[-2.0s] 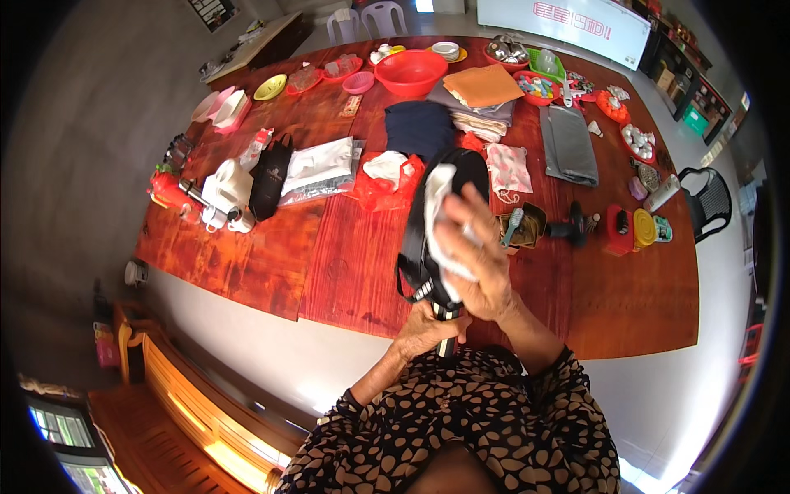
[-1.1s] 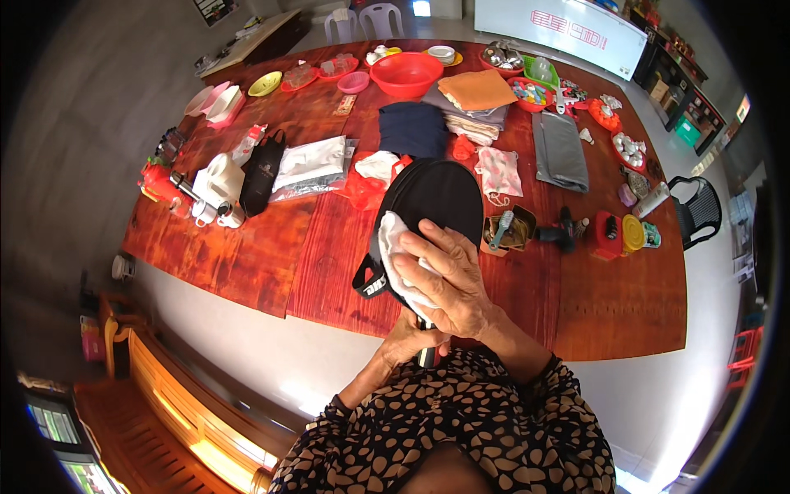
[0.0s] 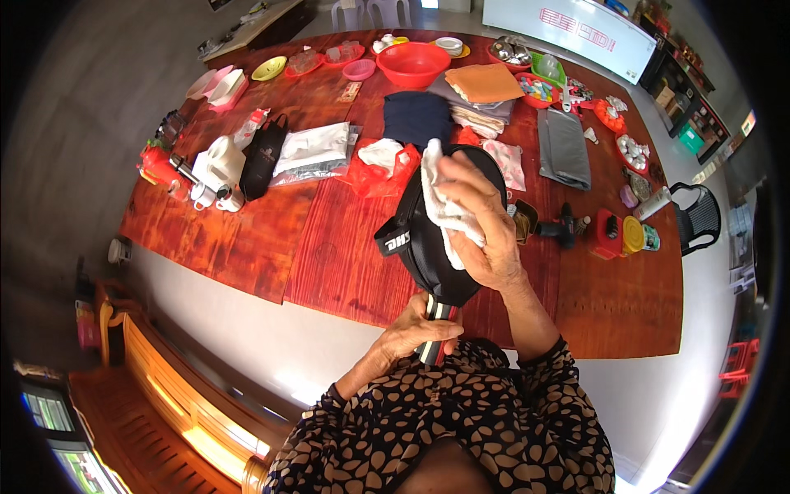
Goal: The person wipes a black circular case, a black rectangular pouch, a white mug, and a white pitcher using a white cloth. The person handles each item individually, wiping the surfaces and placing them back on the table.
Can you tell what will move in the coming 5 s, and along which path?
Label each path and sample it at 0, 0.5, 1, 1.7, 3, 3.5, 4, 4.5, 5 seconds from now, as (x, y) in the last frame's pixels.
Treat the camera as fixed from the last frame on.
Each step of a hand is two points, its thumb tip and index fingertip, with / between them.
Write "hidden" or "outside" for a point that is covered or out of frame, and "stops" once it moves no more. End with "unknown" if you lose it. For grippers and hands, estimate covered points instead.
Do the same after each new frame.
black round table tennis paddle case: (447, 230) (452, 216) (452, 219) (443, 219) (426, 209) (420, 210) (420, 220) (423, 234) (437, 250)
white cloth: (444, 204) (446, 253) (454, 301) (470, 297) (448, 303) (463, 289) (461, 282) (488, 250) (506, 238)
left hand: (459, 329)/(458, 310) (473, 323)/(460, 293) (468, 319)/(459, 285) (471, 319)/(459, 294) (404, 280)/(446, 283) (413, 302)/(448, 304) (427, 333)/(439, 286) (423, 351)/(446, 317) (440, 359)/(445, 345)
right hand: (449, 224)/(441, 192) (444, 259)/(438, 243) (453, 308)/(449, 298) (456, 305)/(450, 290) (438, 323)/(433, 308) (446, 303)/(454, 278) (455, 294)/(454, 281) (484, 256)/(487, 236) (501, 243)/(503, 219)

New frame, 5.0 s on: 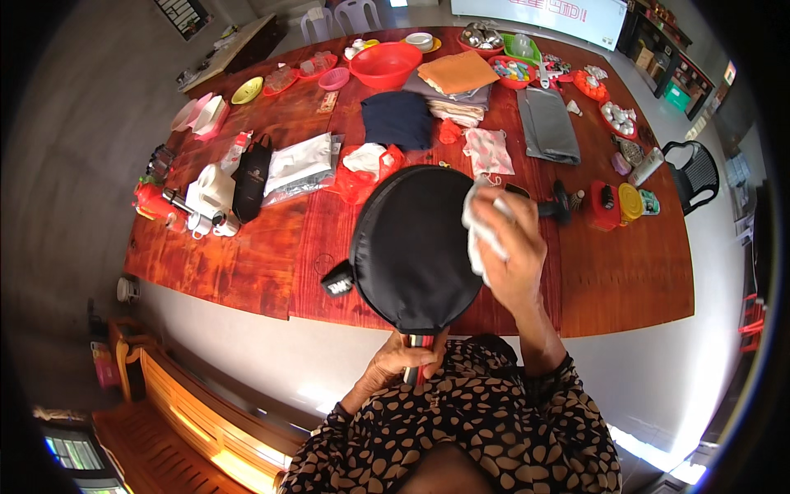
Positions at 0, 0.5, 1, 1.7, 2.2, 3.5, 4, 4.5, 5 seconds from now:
black round table tennis paddle case: (418, 247) (453, 274) (461, 269) (445, 263) (440, 255) (422, 248) (414, 242) (414, 246) (432, 253)
white cloth: (481, 226) (447, 254) (494, 240) (497, 225) (485, 221) (516, 248) (479, 279) (463, 251) (473, 238)
left hand: (435, 355)/(441, 340) (453, 371)/(451, 357) (447, 376)/(446, 363) (450, 357)/(456, 350) (463, 321)/(441, 295) (431, 312)/(433, 307) (442, 319)/(432, 296) (448, 320)/(440, 302) (459, 321)/(453, 300)
right hand: (479, 232)/(474, 207) (444, 276)/(440, 252) (485, 249)/(489, 219) (490, 219)/(486, 190) (478, 210)/(473, 183) (521, 248)/(517, 219) (479, 301)/(473, 258) (479, 296)/(459, 254) (482, 231)/(496, 227)

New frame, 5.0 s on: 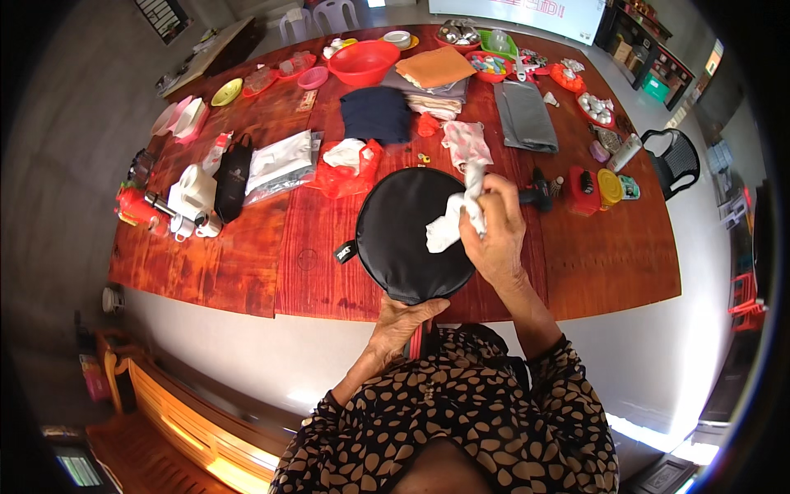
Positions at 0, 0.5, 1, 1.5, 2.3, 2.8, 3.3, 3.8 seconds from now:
black round table tennis paddle case: (416, 233) (420, 233) (435, 229) (440, 230) (404, 223) (357, 219) (348, 211) (341, 209)
white cloth: (456, 214) (440, 233) (383, 259) (370, 221) (388, 265) (390, 264) (368, 279) (366, 273)
left hand: (447, 299)/(440, 280) (447, 304)/(430, 271) (445, 305)/(430, 270) (450, 309)/(418, 260) (423, 293)/(418, 271) (359, 261)/(384, 266) (341, 255)/(382, 251) (353, 255)/(373, 247)
right hand: (464, 208)/(477, 202) (447, 246)/(442, 236) (397, 282)/(380, 269) (384, 255)/(376, 246) (408, 289)/(397, 280) (397, 281)/(388, 256) (378, 297)/(359, 281) (380, 287)/(359, 277)

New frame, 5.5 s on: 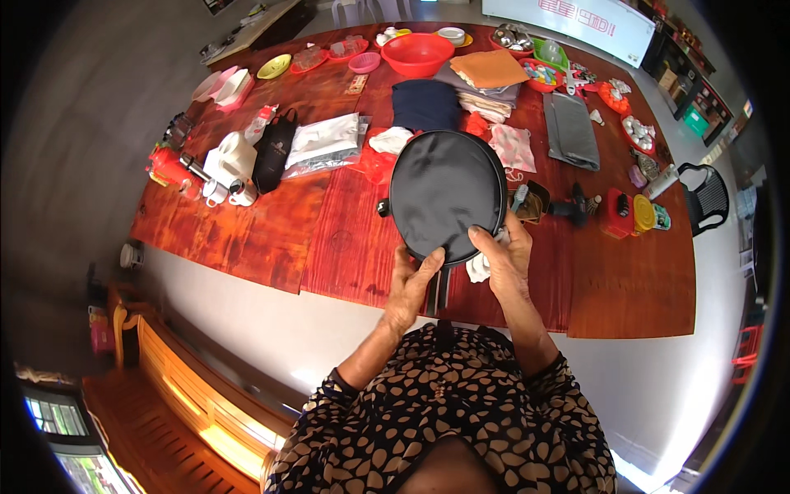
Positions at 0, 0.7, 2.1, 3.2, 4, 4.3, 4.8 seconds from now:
black round table tennis paddle case: (448, 196) (430, 172) (415, 185) (392, 197) (390, 190) (396, 197) (426, 210)
white cloth: (483, 262) (463, 275) (484, 293) (485, 260) (478, 277) (485, 308) (425, 269)
left hand: (439, 248)/(423, 236) (408, 225)/(441, 221) (445, 240)/(451, 244) (443, 285)/(464, 220) (439, 248)/(452, 243) (451, 255)/(454, 259) (468, 274)/(470, 256)
right hand: (473, 229)/(481, 209) (463, 289)/(459, 275) (484, 305)/(474, 279) (486, 271)/(482, 241) (476, 286)/(470, 260) (491, 310)/(475, 285) (444, 286)/(425, 251)

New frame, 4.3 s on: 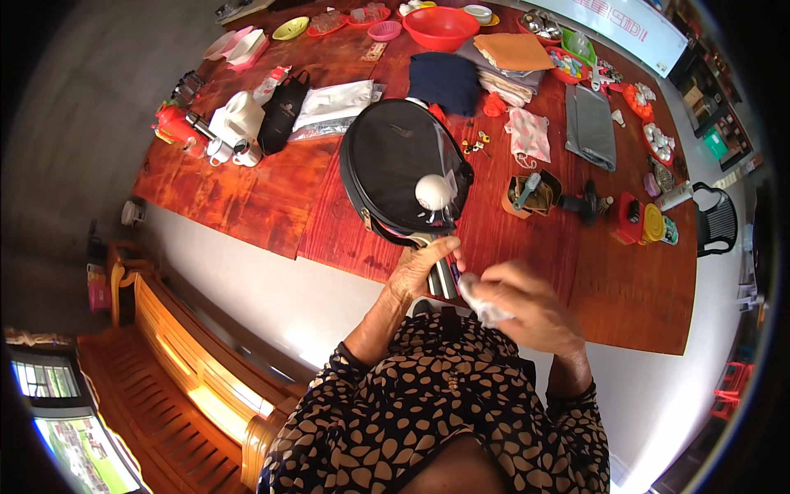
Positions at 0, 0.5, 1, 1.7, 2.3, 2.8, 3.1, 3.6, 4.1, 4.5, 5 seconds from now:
black round table tennis paddle case: (404, 170) (434, 187) (463, 225) (485, 244) (442, 223) (450, 213) (456, 207) (456, 200) (450, 200) stops
white cloth: (483, 301) (426, 251) (455, 184) (508, 200) (497, 257) (493, 183) (482, 169) (473, 219) (478, 270) (476, 248) (462, 252)
left hand: (454, 238)/(458, 243) (470, 261)/(474, 242) (475, 300)/(472, 294) (467, 308)/(464, 264) (459, 298)/(455, 303) (465, 296)/(465, 289) (472, 291)/(468, 280) (474, 276)/(452, 246) (470, 275)/(441, 228) (471, 275)/(432, 226) (465, 275)/(425, 227)
right hand: (489, 303)/(476, 276) (443, 272)/(428, 233) (479, 204)/(455, 176) (523, 216)/(496, 183) (498, 245)/(492, 233) (498, 210)/(499, 159) (500, 215)/(480, 162) (489, 253)/(465, 214) (473, 271)/(480, 262) (459, 229)/(462, 203) (459, 224)/(456, 211)

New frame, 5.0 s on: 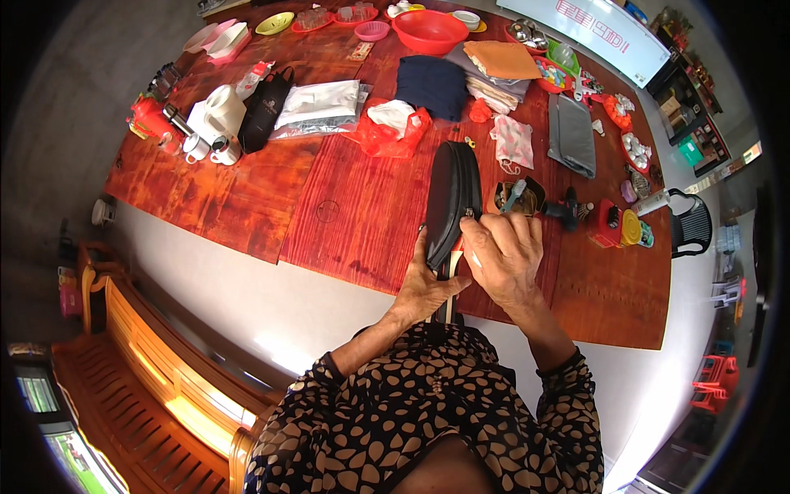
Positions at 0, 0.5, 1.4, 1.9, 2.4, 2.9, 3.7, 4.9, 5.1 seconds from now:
black round table tennis paddle case: (453, 204) (452, 212) (456, 218) (465, 247) (483, 301) (422, 221) (452, 224) (484, 242) (483, 247)
white cloth: (476, 259) (482, 265) (464, 202) (490, 230) (507, 228) (536, 235) (515, 254) (484, 197) (426, 242)
left hand: (469, 281)/(424, 233) (467, 283)/(425, 241) (458, 285)/(430, 227) (461, 304)/(443, 239) (459, 317)/(467, 264) (444, 303)/(446, 290) (459, 315)/(464, 293) (469, 324)/(468, 309) (466, 326)/(469, 303)
right hand: (472, 232)/(473, 220) (474, 248)/(476, 246) (474, 225)/(467, 204) (495, 239)/(497, 225) (531, 223)/(513, 213) (536, 226)/(536, 206) (515, 277)/(516, 250) (494, 231)/(490, 198) (444, 266)/(433, 237)

